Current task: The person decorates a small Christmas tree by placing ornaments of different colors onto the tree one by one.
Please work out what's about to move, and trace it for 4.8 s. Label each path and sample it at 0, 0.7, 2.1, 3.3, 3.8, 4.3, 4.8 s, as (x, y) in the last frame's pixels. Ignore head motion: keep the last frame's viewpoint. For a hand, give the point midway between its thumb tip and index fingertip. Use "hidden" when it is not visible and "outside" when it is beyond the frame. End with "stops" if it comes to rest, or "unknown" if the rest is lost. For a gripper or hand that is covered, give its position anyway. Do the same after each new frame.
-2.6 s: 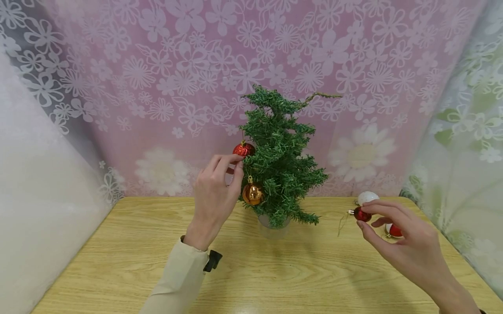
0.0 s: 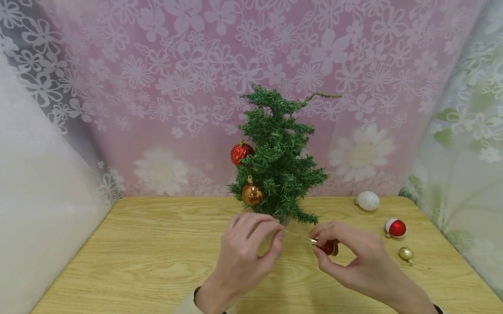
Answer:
small shiny red ball ornament: (327, 246) (324, 253) (297, 212) (300, 214) (300, 217) (296, 219) (296, 219)
left hand: (287, 229) (291, 233) (287, 192) (289, 181) (287, 185) (278, 185) (271, 185)
right hand: (320, 249) (307, 248) (310, 195) (307, 189) (307, 197) (311, 203) (334, 210)

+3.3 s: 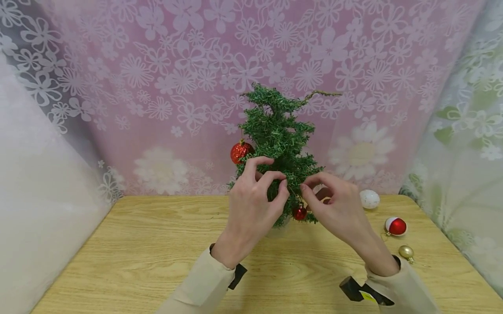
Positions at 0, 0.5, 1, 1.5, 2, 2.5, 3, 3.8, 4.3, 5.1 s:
small shiny red ball ornament: (299, 213) (299, 215) (233, 205) stops
red and white striped ball ornament: (396, 227) (396, 227) (396, 227) (396, 227) (396, 227) (396, 227) (396, 227) (395, 229) (396, 229) (385, 210)
left hand: (289, 180) (287, 184) (277, 184) (271, 183) (267, 183) (258, 181) (249, 179) (247, 175) (244, 168) (244, 166)
right hand: (307, 188) (307, 196) (311, 202) (334, 209) (361, 208) (384, 209) (394, 214) (395, 227) (395, 229) (385, 214)

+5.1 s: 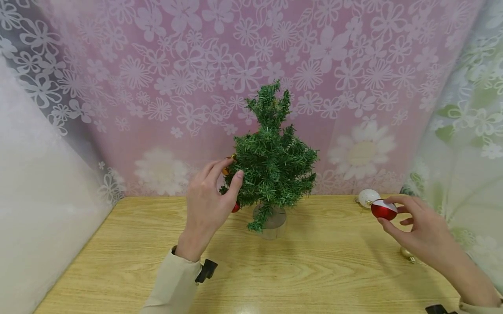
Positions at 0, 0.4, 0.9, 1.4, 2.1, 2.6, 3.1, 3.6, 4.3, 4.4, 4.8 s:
red and white striped ball ornament: (384, 210) (373, 210) (360, 214) (350, 217) (331, 220) (319, 226) (313, 231) (315, 233) (325, 246) (326, 248) (325, 254)
left hand: (244, 166) (248, 173) (270, 196) (282, 212) (293, 226) (295, 231) (297, 233) (293, 231) (291, 233) (291, 234) (296, 240)
right hand: (386, 213) (377, 214) (363, 217) (355, 222) (337, 226) (326, 233) (320, 238) (317, 239) (319, 248) (319, 248) (310, 250)

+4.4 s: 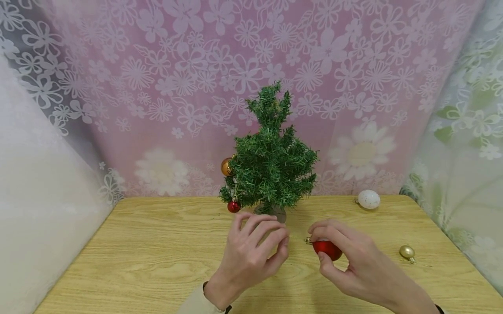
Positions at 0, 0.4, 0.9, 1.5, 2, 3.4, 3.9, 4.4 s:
red and white striped ball ornament: (327, 248) (326, 253) (326, 253) (306, 251) (303, 235) (291, 174) (292, 183) (291, 177)
left hand: (292, 234) (296, 240) (298, 242) (293, 233) (294, 215) (278, 154) (279, 157) (284, 188)
right hand: (319, 248) (311, 250) (309, 250) (309, 240) (310, 220) (291, 155) (291, 161) (317, 173)

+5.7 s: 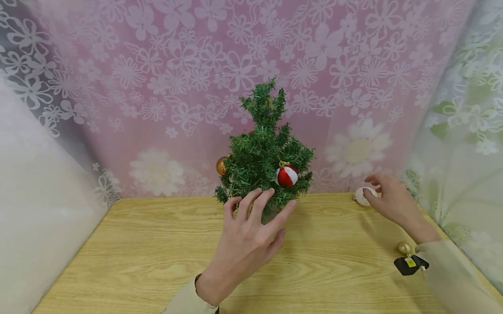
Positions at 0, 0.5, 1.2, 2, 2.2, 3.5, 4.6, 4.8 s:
white speckled ball ornament: (365, 196) (365, 196) (365, 197) (365, 200) (365, 200) (363, 207) (348, 206) (346, 207)
left hand: (293, 215) (288, 218) (278, 220) (253, 207) (250, 206) (234, 196) (226, 186) (228, 186)
right hand: (367, 186) (364, 192) (363, 194) (367, 201) (368, 203) (364, 205) (353, 207) (352, 209)

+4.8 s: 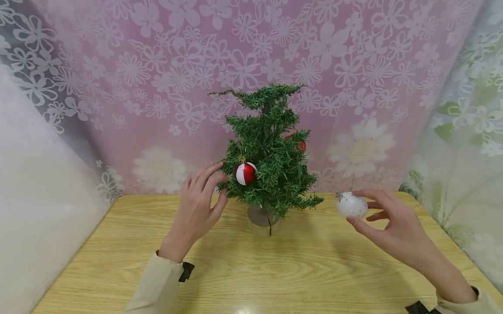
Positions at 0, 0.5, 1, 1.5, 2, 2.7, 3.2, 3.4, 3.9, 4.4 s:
white speckled ball ornament: (352, 206) (347, 209) (339, 217) (325, 228) (312, 240) (306, 247) (312, 248) (314, 250) (323, 262) (324, 263)
left hand: (231, 185) (243, 198) (256, 215) (270, 231) (282, 239) (282, 244) (276, 241) (278, 242) (284, 246) (291, 250)
right hand: (355, 209) (352, 214) (345, 221) (331, 234) (318, 246) (311, 253) (311, 253) (308, 251) (310, 254) (304, 258)

